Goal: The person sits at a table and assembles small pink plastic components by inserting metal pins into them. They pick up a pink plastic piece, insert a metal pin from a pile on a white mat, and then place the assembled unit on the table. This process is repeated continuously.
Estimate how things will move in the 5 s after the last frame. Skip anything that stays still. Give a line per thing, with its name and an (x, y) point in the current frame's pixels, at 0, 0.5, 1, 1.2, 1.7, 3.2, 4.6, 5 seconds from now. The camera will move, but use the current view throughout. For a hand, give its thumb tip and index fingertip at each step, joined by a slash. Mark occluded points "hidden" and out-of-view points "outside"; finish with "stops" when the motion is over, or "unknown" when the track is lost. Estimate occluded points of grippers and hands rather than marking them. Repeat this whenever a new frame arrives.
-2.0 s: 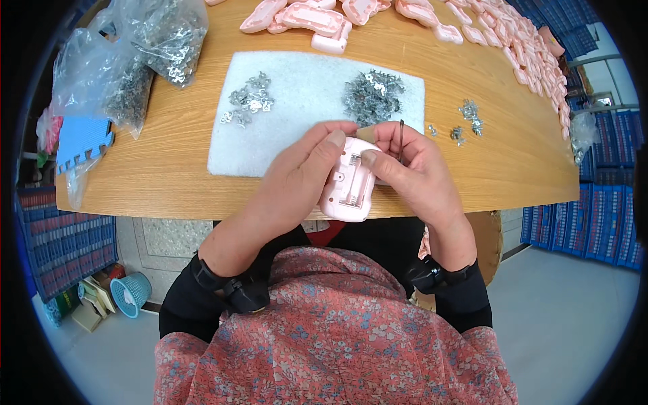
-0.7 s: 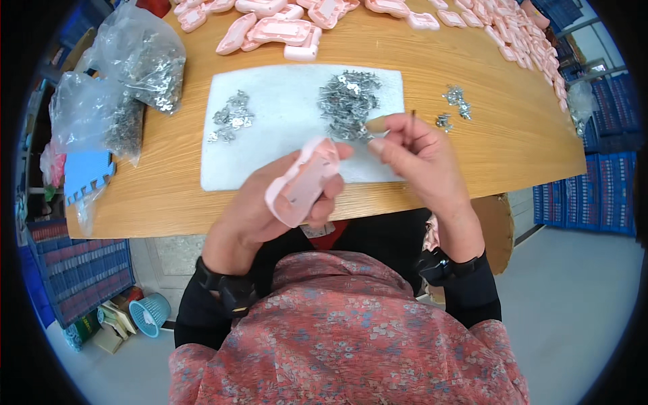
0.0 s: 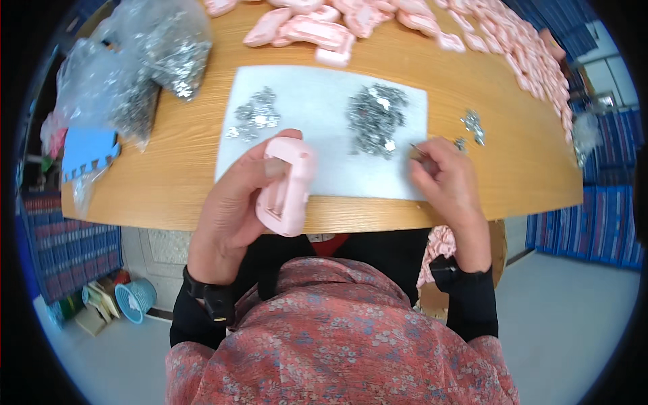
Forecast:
pink plastic shell: (286, 186) (278, 198) (243, 167) (257, 154) (294, 164) (328, 186) (394, 232) hidden
thin metal tool: (422, 155) (301, 115) (299, 116) (304, 147) hidden (370, 141) hidden hidden
small metal contact: hidden hidden hidden (288, 152) (335, 154) hidden hidden hidden
left hand: (273, 164)/(299, 139) (257, 168)/(301, 150) (261, 159)/(263, 125) (280, 153)/(277, 116) (295, 140)/(316, 123) (324, 173)/(331, 145) (405, 208)/(423, 214) (351, 38)/(341, 33)
right hand: (415, 165)/(418, 155) (302, 121)/(300, 112) (302, 130)/(305, 124) (310, 156)/(314, 145) (338, 157)/(343, 157) (343, 160)/(345, 153) (425, 223)/(418, 202) (489, 254)/(488, 251)

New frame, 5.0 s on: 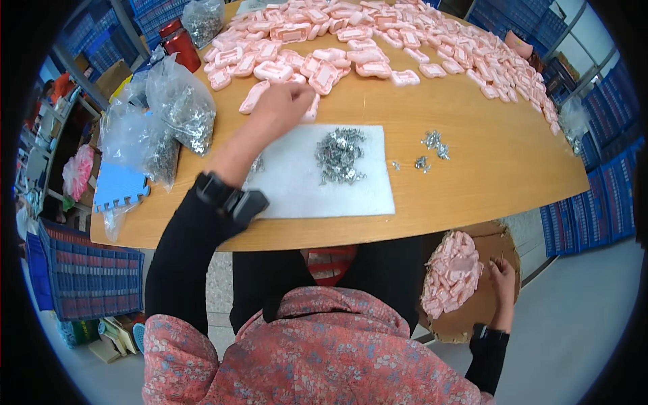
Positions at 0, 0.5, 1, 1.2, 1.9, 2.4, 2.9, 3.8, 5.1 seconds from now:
pink plastic shell: (323, 77) (322, 70) (291, 128) (307, 180) (318, 189) (330, 191) (331, 203) (338, 210) (321, 209)
thin metal tool: hidden (447, 210) (373, 175) (378, 172) (378, 173) (382, 173) (381, 182) hidden (374, 178)
small metal contact: hidden hidden (359, 176) (358, 178) (355, 183) (360, 197) (352, 183) (343, 191) hidden
left hand: (312, 98)/(308, 94) (336, 76)/(327, 64) (298, 110)/(316, 114) (318, 168)/(330, 154) (323, 164)/(337, 158) (287, 143)/(325, 149) (320, 181)/(349, 172) (325, 186)/(348, 177) (323, 185)/(348, 188)
right hand: (489, 264)/(488, 262) (437, 210)/(440, 204) (370, 181)/(373, 173) (369, 181)/(370, 175) (359, 186)/(360, 185) (365, 196)/(360, 197) (361, 188)/(363, 183) (350, 192)/(351, 189) (343, 192)/(346, 186)

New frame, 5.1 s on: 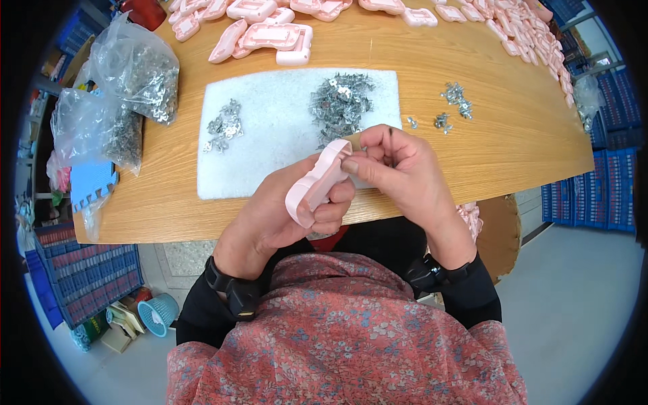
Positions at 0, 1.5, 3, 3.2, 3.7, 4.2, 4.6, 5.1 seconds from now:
pink plastic shell: (319, 182) (287, 203) (245, 166) (259, 170) (261, 172) (276, 172) (298, 180) (313, 183)
thin metal tool: (391, 145) (367, 149) (307, 143) (312, 138) (319, 133) (346, 146) (362, 146) hidden
small metal contact: hidden hidden (279, 159) (288, 160) (298, 152) (321, 180) (330, 172) (326, 161)
left hand: (322, 153)/(355, 157) (274, 179)/(321, 170) (261, 157)/(262, 121) (271, 158)/(274, 122) (247, 145)/(278, 122) (201, 134)/(270, 116) (282, 142)/(323, 131) (295, 147)/(329, 139)
right hand: (348, 163)/(351, 153) (338, 151)/(340, 143) (285, 164)/(291, 162) (291, 162)/(293, 164) (304, 150)/(304, 156) (323, 176)/(321, 177) (339, 172)/(339, 168) (334, 164)/(339, 154)

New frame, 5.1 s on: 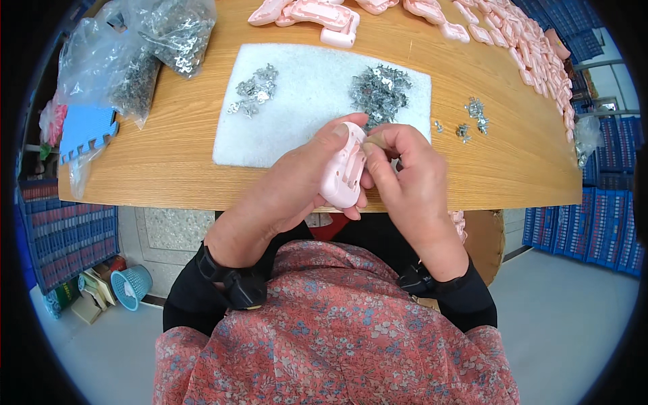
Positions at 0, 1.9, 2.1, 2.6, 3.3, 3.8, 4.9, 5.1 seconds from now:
pink plastic shell: (344, 165) (326, 170) (331, 179) (355, 184) (311, 143) (334, 144) (343, 147) (332, 149)
thin metal tool: hidden (407, 161) (406, 156) (429, 168) (501, 146) (479, 141) (420, 142) (424, 141)
left hand: (337, 124)/(364, 124) (333, 139)/(362, 151) (340, 151)/(369, 165) (371, 171)/(393, 166) (303, 115)/(333, 115) (339, 130)/(352, 101) (355, 126)/(371, 114) (309, 103)/(365, 116)
right hand: (371, 150)/(377, 141) (372, 166)/(371, 144) (367, 168)/(366, 151) (393, 174)/(390, 157) (492, 148)/(492, 142) (472, 143)/(476, 140) (395, 155)/(394, 154) (402, 150)/(403, 151)

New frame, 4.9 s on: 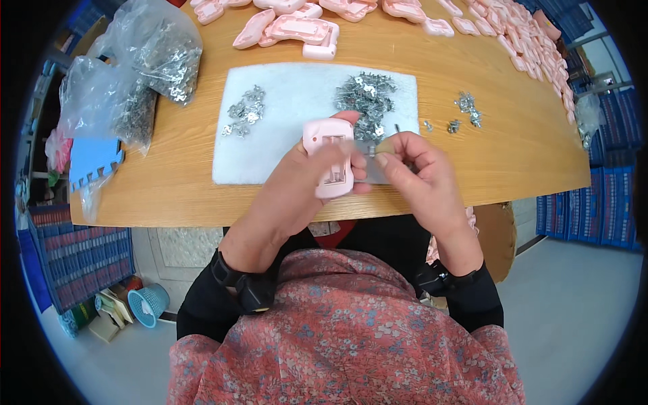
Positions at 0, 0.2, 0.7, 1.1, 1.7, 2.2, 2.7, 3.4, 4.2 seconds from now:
pink plastic shell: (330, 158) (320, 161) (279, 154) (279, 156) (307, 151) (315, 161) (327, 173) (335, 183) (345, 196)
thin metal tool: (404, 145) (409, 143) (408, 135) (346, 139) (361, 150) (387, 129) (349, 147) (364, 145) (381, 142)
small metal contact: hidden hidden hidden hidden (339, 149) (350, 142) (332, 146) (344, 162) hidden
left hand: (337, 137)/(355, 123) (293, 120)/(349, 125) (248, 116)/(304, 110) (249, 120)/(304, 116) (332, 154)/(335, 119) (302, 122)/(342, 123) (312, 133)/(353, 144) (319, 140)/(352, 143) (339, 173)/(347, 143)
right hand: (380, 160)/(381, 159) (388, 154)/(390, 155) (396, 146)/(399, 138) (355, 146)/(356, 136) (353, 160)/(359, 151) (358, 147)/(358, 143) (345, 155)/(345, 144) (352, 158)/(343, 146) (357, 165)/(357, 158)

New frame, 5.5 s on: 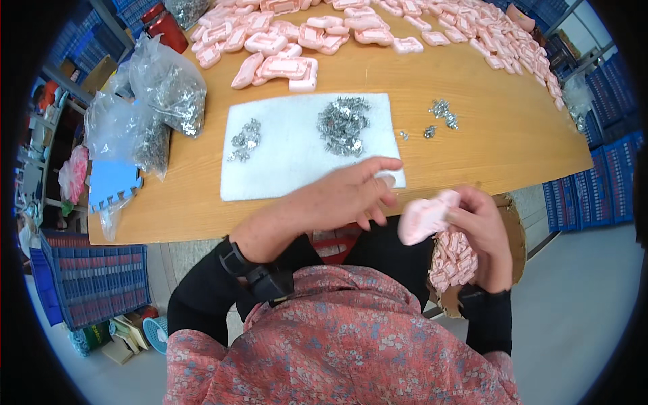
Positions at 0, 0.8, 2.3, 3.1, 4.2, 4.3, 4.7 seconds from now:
pink plastic shell: (428, 217) (455, 231) (443, 231) (450, 237) hidden hidden hidden
pink plastic shell: (283, 68) (283, 68) (283, 68) (283, 68) (282, 66) (289, 63) (292, 52)
thin metal tool: hidden (495, 228) (486, 229) (488, 238) hidden hidden (468, 176)
left hand: (388, 183)/(396, 167) (440, 225)/(443, 210) (433, 229)/(432, 220) (436, 205)/(433, 215) (283, 68)/(293, 50) (287, 71)/(295, 58) (292, 60)/(295, 56)
right hand: (443, 210)/(443, 205) (471, 236)/(471, 235) (459, 236)/(464, 238) (467, 241)/(466, 241) (490, 217)/(488, 211) (489, 215)/(488, 208) (457, 173)/(461, 169)

